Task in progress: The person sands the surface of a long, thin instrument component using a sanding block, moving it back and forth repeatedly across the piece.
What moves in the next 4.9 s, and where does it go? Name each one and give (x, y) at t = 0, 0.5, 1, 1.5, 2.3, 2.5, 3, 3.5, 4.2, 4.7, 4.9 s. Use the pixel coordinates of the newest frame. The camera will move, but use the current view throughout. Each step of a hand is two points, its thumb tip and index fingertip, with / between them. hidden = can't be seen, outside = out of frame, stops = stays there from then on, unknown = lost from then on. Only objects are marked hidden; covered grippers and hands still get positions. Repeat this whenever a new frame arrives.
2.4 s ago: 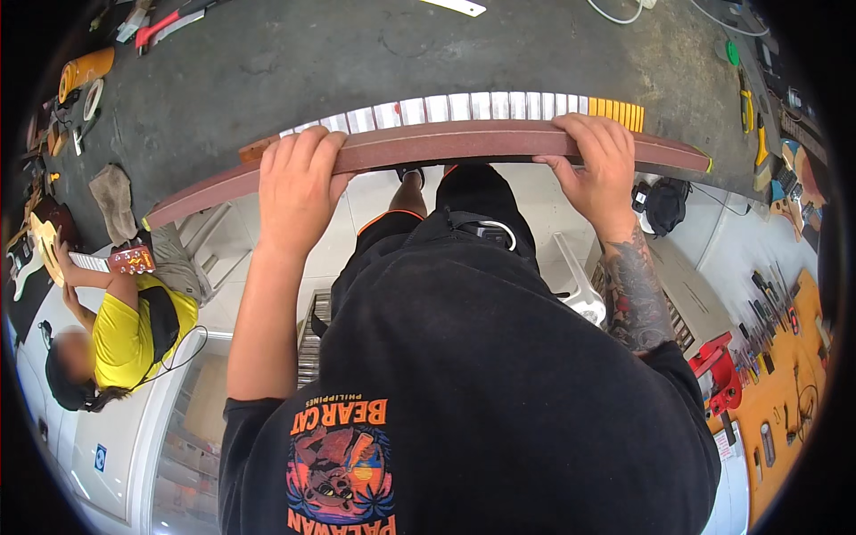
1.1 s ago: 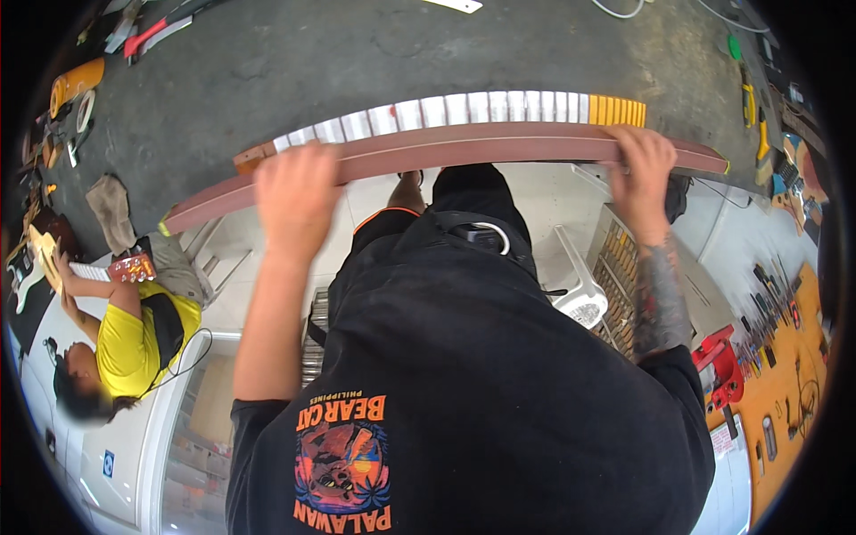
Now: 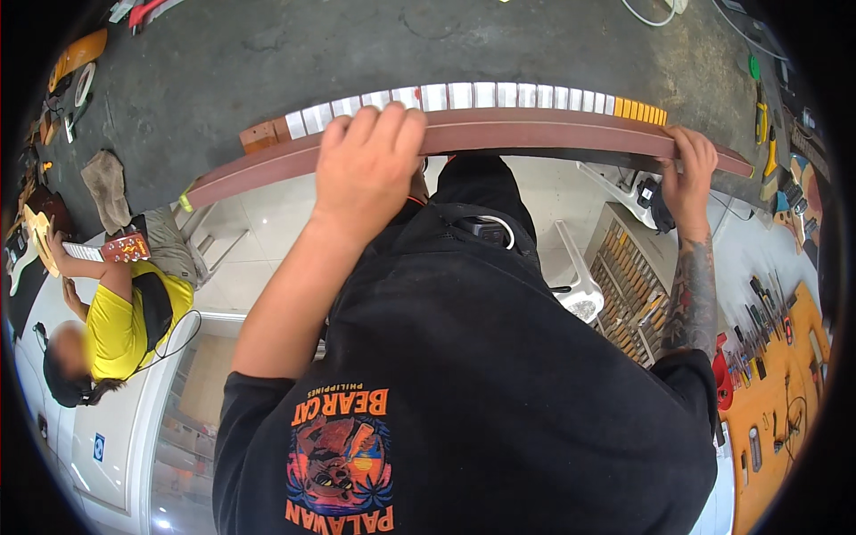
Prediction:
long reddish-brown sanding beam: (535, 131) (536, 137) (510, 130) (474, 121) (444, 109) (409, 113) (354, 116) (344, 127) (447, 128) (398, 137) (524, 136)
left hand: (401, 156)/(407, 121) (393, 157)/(403, 124) (349, 159)/(355, 122) (304, 166)/(302, 126) (285, 152)/(280, 111) (255, 165)/(249, 129) (221, 170)/(207, 139) (217, 174)/(205, 145) (285, 168)/(282, 135) (250, 184)/(244, 153) (375, 164)/(388, 124)
right hand: (661, 156)/(664, 126) (659, 162)/(661, 135) (637, 155)/(641, 125) (607, 139)/(607, 108) (587, 131)/(585, 99) (558, 123)/(546, 92) (492, 120)/(479, 88) (475, 127)/(465, 91) (588, 137)/(583, 114) (555, 143)/(533, 115) (652, 156)/(650, 128)

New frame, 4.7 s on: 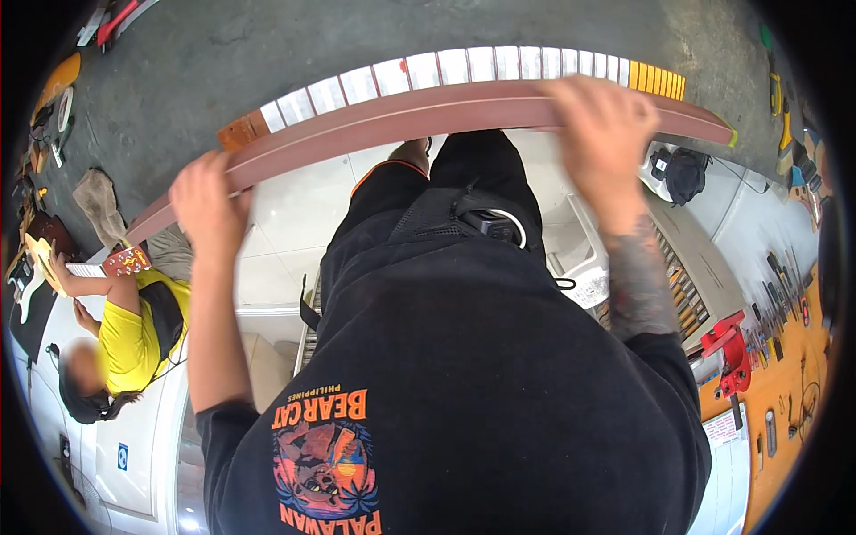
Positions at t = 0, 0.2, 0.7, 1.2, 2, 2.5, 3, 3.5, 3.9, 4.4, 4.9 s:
long reddish-brown sanding beam: (395, 116) (537, 108) (534, 119) (503, 112) (415, 111) (454, 101) (476, 93) (501, 83) (522, 77) (502, 85) (432, 84)
left hand: (240, 181)/(228, 150) (372, 148)/(382, 102) (371, 156)/(380, 111) (335, 152)/(341, 116) (257, 165)/(249, 131) (301, 151)/(281, 117) (323, 135)/(302, 100) (367, 130)/(322, 88) (398, 126)/(348, 81) (379, 134)/(324, 87) (313, 143)/(261, 110)
right hand: (572, 115)/(546, 84) (673, 129)/(672, 99) (673, 148)/(674, 115) (657, 136)/(651, 103) (585, 115)/(566, 85) (614, 124)/(604, 86) (628, 115)/(631, 81) (643, 107)/(647, 76) (659, 98)/(667, 68) (642, 109)/(649, 78) (592, 96)/(594, 58)

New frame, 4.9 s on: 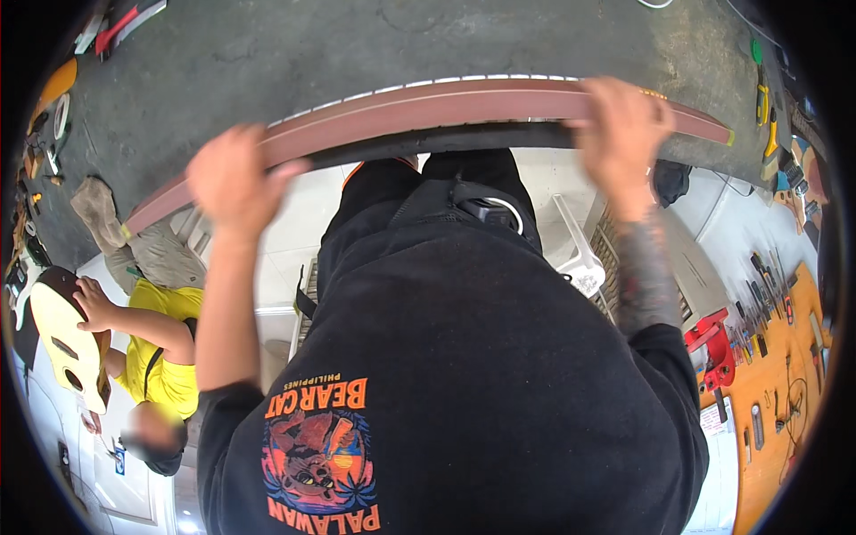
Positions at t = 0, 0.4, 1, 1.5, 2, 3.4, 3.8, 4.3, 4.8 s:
long reddish-brown sanding beam: (425, 107) (338, 127) (348, 145) (336, 156) (344, 159) (519, 136) (465, 136) (427, 132) (389, 123)
left hand: (313, 161)/(262, 128) (238, 174)/(206, 157) (231, 190)/(205, 174) (219, 196)/(192, 180) (227, 198)/(202, 177) (377, 173)/(381, 132) (314, 179)/(304, 145) (281, 179)/(261, 152) (242, 177)/(223, 152)
right hand: (576, 114)/(579, 80) (484, 119)/(490, 85) (481, 132)/(482, 98) (472, 147)/(464, 120) (473, 153)/(463, 126) (651, 157)/(649, 128) (609, 147)/(605, 117) (567, 142)/(565, 108) (513, 133)/(516, 94)

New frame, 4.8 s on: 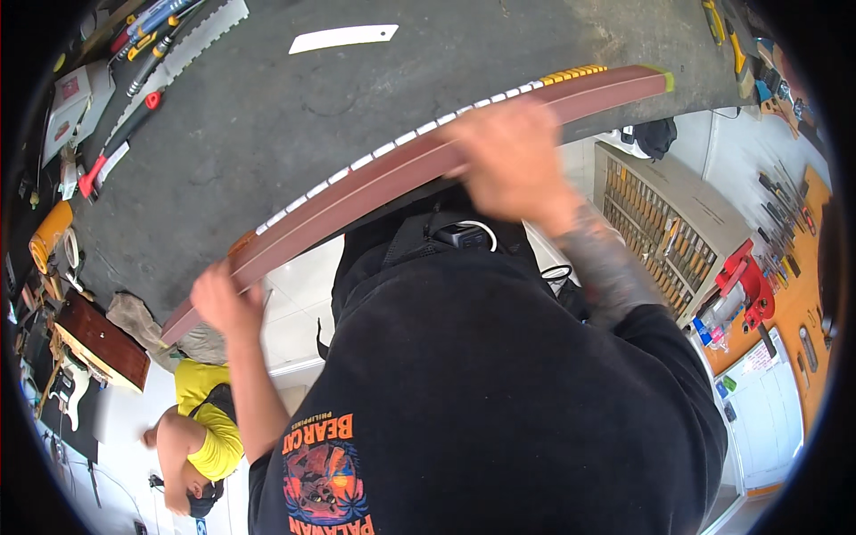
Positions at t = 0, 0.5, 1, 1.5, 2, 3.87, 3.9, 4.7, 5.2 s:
long reddish-brown sanding beam: (350, 195) (286, 222) (396, 192) (346, 85) (157, 269) hidden hidden (164, 270) (320, 54)
left hand: (251, 269)/(228, 256) (210, 300)/(189, 284) (259, 254)/(242, 237) (244, 135)/(205, 136) (240, 136)/(198, 139) (237, 134)/(193, 139) (237, 134)/(193, 140) (234, 134)/(191, 141) (236, 133)/(197, 128)
right hand: (460, 164)/(447, 131) (361, 205)/(348, 171) (556, 154)/(556, 129) (496, 23)/outside (486, 24)/outside (487, 17)/outside (487, 17)/outside (486, 18)/outside (484, 15)/outside

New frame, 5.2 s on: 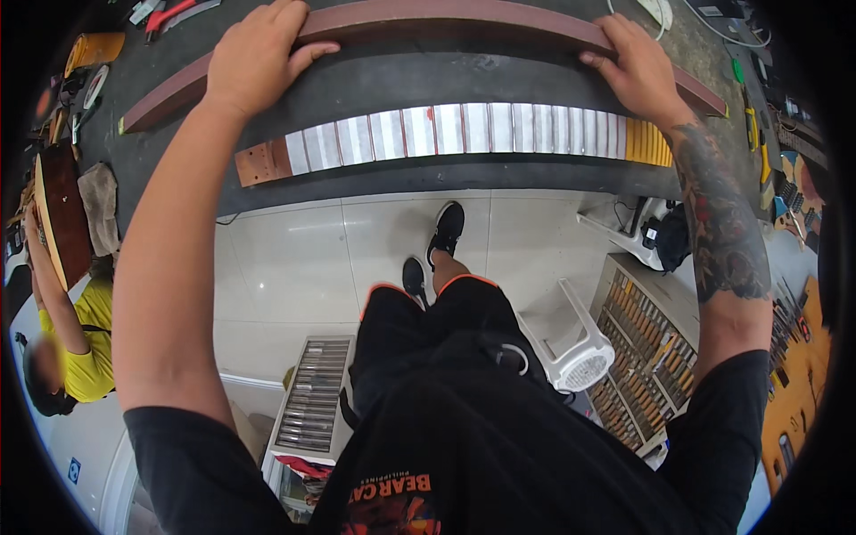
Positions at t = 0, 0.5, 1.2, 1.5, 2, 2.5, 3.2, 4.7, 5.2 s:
long reddish-brown sanding beam: (448, 16) (461, 34) (486, 145) (480, 154) (499, 164) (400, 176) (531, 181) (392, 186) (364, 189)
left hand: (327, 44)/(299, 17) (341, 56)/(313, 32) (335, 175)/(309, 139) (339, 179)/(322, 146) (350, 197)/(346, 158) (256, 221)/(249, 179) (385, 212)/(390, 173) (248, 232)/(249, 186) (237, 236)/(231, 194)
right hand: (587, 55)/(596, 30) (589, 62)/(597, 40) (631, 166)/(629, 137) (619, 174)/(617, 146) (623, 190)/(627, 157) (557, 193)/(542, 151) (657, 199)/(644, 167) (558, 196)/(538, 157) (532, 195)/(505, 156)

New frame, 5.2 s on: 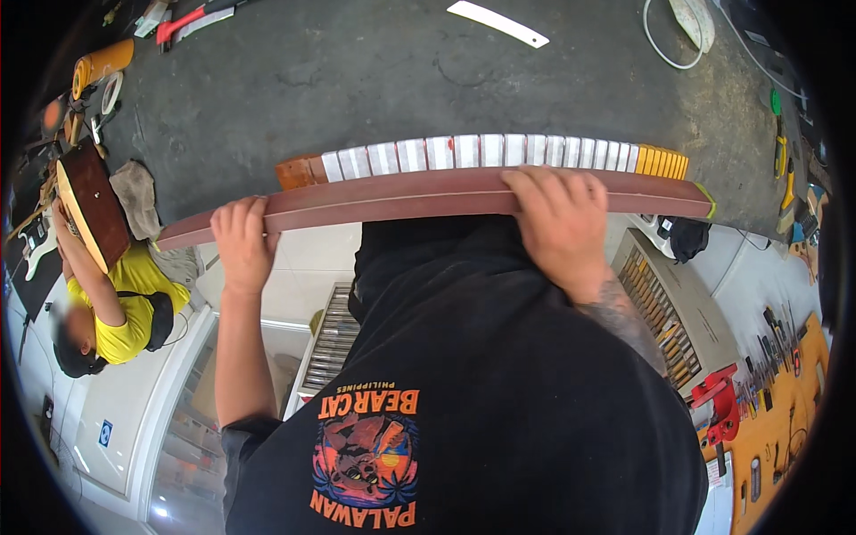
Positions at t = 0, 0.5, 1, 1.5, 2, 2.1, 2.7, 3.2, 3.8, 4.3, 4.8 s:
long reddish-brown sanding beam: (391, 197) (402, 187) (401, 185) (412, 168) (431, 160) (398, 163) (448, 161) (435, 184) (518, 193) (509, 193) (494, 192)
left hand: (278, 226)/(270, 196) (279, 213)/(270, 182) (273, 212)/(263, 180) (276, 202)/(265, 166) (281, 199)/(276, 162) (266, 202)/(261, 164) (297, 197)/(300, 160) (291, 212)/(291, 180) (367, 213)/(374, 180) (361, 214)/(367, 184) (339, 216)/(343, 184)
right hand: (538, 207)/(516, 176) (539, 198)/(521, 168) (534, 199)/(520, 165) (540, 179)/(531, 145) (556, 172)/(546, 140) (538, 173)/(528, 140) (582, 176)/(567, 146) (568, 195)/(553, 170) (639, 205)/(629, 179) (635, 205)/(625, 177) (618, 206)/(608, 179)

